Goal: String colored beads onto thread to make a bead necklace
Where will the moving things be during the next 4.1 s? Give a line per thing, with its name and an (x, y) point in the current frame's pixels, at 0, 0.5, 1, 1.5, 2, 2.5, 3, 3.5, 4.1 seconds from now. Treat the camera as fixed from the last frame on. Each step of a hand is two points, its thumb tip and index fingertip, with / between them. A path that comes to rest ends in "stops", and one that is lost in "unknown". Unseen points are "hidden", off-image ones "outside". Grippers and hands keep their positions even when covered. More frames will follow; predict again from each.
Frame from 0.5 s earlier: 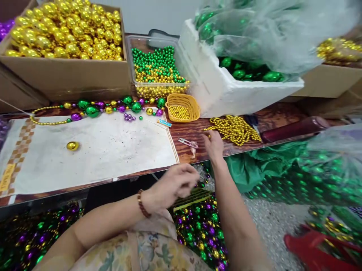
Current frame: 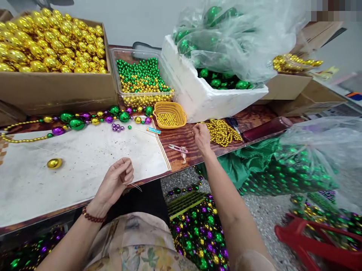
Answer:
long strand of small gold beads: (221, 132) (213, 132) (190, 142) (186, 142) (187, 143) (185, 142) (185, 142) (180, 142) (177, 143)
thin white thread: (133, 186) (115, 148) (119, 151) (121, 148) (123, 150) (121, 144) (121, 145) (114, 143) (120, 139)
left hand: (133, 160)/(129, 166) (108, 142)/(106, 145) (114, 141)/(114, 145) (120, 144)/(119, 143) (123, 145)/(121, 144) (121, 148)/(123, 145) (117, 145)/(119, 150) (115, 145)/(116, 149) (111, 139)/(113, 146)
right hand: (194, 127)/(192, 129) (158, 109)/(158, 116) (119, 151)/(121, 155) (126, 150)/(126, 151) (126, 153)/(128, 157) (123, 149)/(116, 141) (126, 148)/(124, 146) (114, 143)/(116, 144) (129, 127)/(132, 129)

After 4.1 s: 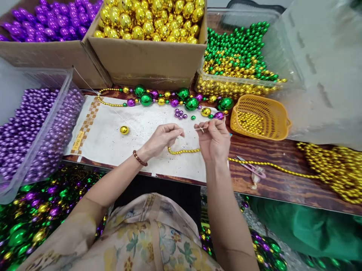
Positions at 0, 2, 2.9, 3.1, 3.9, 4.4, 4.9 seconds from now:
long strand of small gold beads: (260, 163) (175, 170) (145, 173) (143, 173) (185, 176) (187, 175) (184, 174)
thin white thread: (189, 132) (95, 140) (114, 112) (117, 113) stops
left hand: (186, 130)/(181, 138) (97, 142)/(99, 142) (78, 160)/(81, 162) (79, 161)/(82, 162) (78, 162)/(78, 161) stops
right hand: (207, 121)/(207, 125) (209, 185)/(203, 177) (157, 177)/(159, 172) (157, 176)/(158, 174) (157, 175)/(156, 172) (153, 175)/(156, 174) (150, 174)/(151, 174)

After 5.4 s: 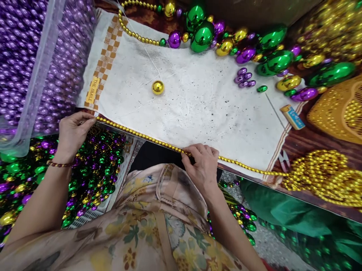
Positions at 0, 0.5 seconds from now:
long strand of small gold beads: (229, 160) (171, 147)

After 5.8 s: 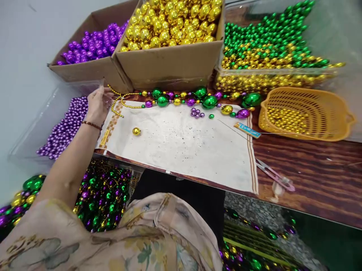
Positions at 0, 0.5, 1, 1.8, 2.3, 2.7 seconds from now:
short strand of small gold beads: (115, 104) (124, 109) stops
thin white thread: (192, 123) (173, 97) (221, 109) (198, 134) (197, 137) (195, 138)
pink thread snips: (275, 175) (275, 175) (275, 175) (321, 182) outside (346, 174)
left hand: (103, 88)/(109, 91) (128, 102)/(129, 91) (204, 116)/(201, 122) (183, 128)/(181, 130) (180, 131)/(178, 133) (180, 135)/(177, 137)

